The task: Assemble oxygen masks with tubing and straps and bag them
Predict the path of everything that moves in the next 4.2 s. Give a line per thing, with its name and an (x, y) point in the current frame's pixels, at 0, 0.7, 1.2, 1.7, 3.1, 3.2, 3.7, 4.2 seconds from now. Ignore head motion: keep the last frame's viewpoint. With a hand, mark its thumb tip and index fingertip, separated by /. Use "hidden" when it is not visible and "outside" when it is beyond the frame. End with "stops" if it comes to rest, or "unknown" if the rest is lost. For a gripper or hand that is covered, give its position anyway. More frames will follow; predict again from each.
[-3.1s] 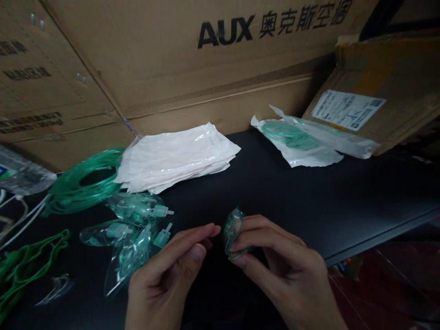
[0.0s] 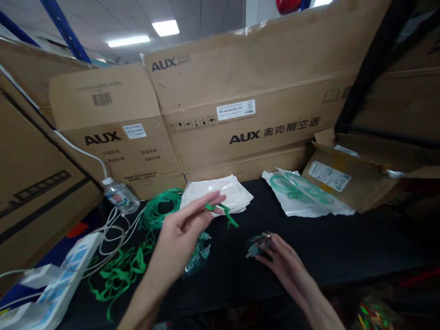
clear green oxygen mask: (259, 245) (282, 240) (273, 238) (277, 247) (251, 258) (250, 260) (251, 270) (258, 269)
green elastic strap: (221, 211) (235, 249) (245, 253) (241, 250) (235, 243) (234, 244) (231, 245) (231, 247)
left hand: (208, 212)/(216, 194) (231, 273)/(221, 250) (256, 253)/(249, 250) (244, 239)/(245, 237) (242, 266)/(252, 267) (241, 267)/(251, 272) (231, 271)/(248, 281) (248, 276)/(254, 274)
right hand: (273, 238)/(266, 239) (287, 239)/(284, 241) (280, 243)/(280, 244) (276, 248)/(277, 249) (257, 266)/(250, 270) (256, 268)/(249, 272) (256, 280)/(248, 281) (256, 264)/(255, 262)

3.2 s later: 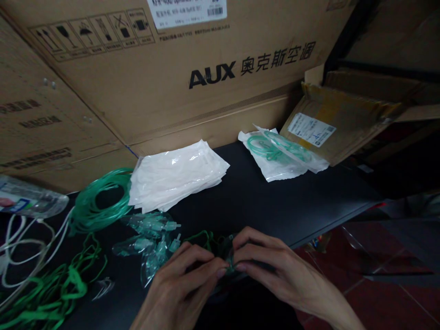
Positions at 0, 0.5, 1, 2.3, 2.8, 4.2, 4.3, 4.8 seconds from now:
clear green oxygen mask: (228, 256) (231, 264) (239, 258) (222, 236) (250, 246) (247, 248) (246, 253) (249, 284)
green elastic strap: (206, 239) (203, 237) (203, 240) (209, 243) (209, 240) (221, 247) (226, 255) (236, 298)
left hand: (217, 270)/(230, 272) (205, 273)/(227, 277) (227, 267)/(234, 264) (220, 248)/(223, 245) (239, 270)/(250, 257) (215, 255)/(216, 251) (220, 257)/(221, 250) (245, 287)/(236, 274)
right hand: (237, 269)/(228, 274) (237, 276)/(228, 280) (236, 254)/(235, 252) (260, 249)/(253, 251) (246, 243)/(244, 231) (251, 239)/(248, 242) (250, 245)/(244, 246) (259, 278)/(241, 260)

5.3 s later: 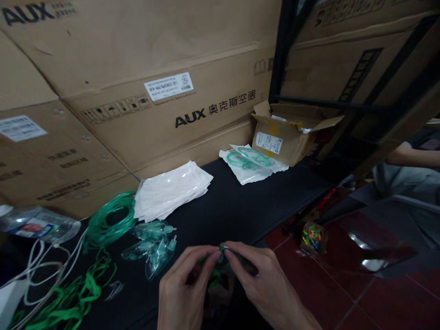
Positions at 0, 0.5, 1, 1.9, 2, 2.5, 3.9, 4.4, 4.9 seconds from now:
clear green oxygen mask: (223, 256) (218, 249) (219, 234) (209, 236) (209, 236) (209, 240) (215, 239) (223, 227) (230, 217)
green elastic strap: (212, 273) (215, 263) (202, 244) (195, 240) (196, 243) (199, 245) (197, 236) (206, 226) (215, 217)
left hand: (214, 257)/(215, 255) (212, 249)/(215, 249) (209, 250)/(212, 245) (209, 250)/(212, 245) (213, 252)/(214, 246) (212, 253)/(214, 246) (215, 262)/(216, 246) (146, 239)/(150, 228) (128, 217)/(126, 220)
right hand: (227, 253)/(213, 247) (225, 250)/(213, 242) (227, 246)/(215, 230) (215, 241)/(210, 246) (215, 241)/(211, 248) (219, 245)/(213, 250) (221, 249)/(218, 225) unknown

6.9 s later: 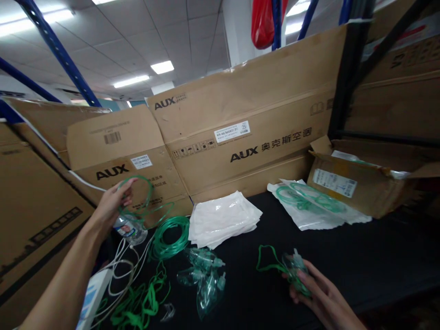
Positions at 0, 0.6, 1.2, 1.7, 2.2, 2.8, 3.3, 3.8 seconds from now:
clear green oxygen mask: (294, 267) (357, 281) (346, 269) (300, 254) (301, 267) (309, 271) (305, 282) (295, 281)
green elastic strap: (276, 265) (327, 274) (335, 280) (300, 263) (294, 273) (317, 288) (322, 306) (311, 301)
coiled green oxygen tube: hidden (251, 250) (275, 269) (271, 268) (267, 268) (266, 264) (265, 262) (261, 261)
right hand: (299, 270)/(288, 262) (367, 276)/(346, 266) (362, 266)/(341, 259) (306, 253)/(294, 250) (306, 266)/(292, 257) (300, 278)/(296, 277) (301, 293)/(290, 289) (287, 287)/(283, 292)

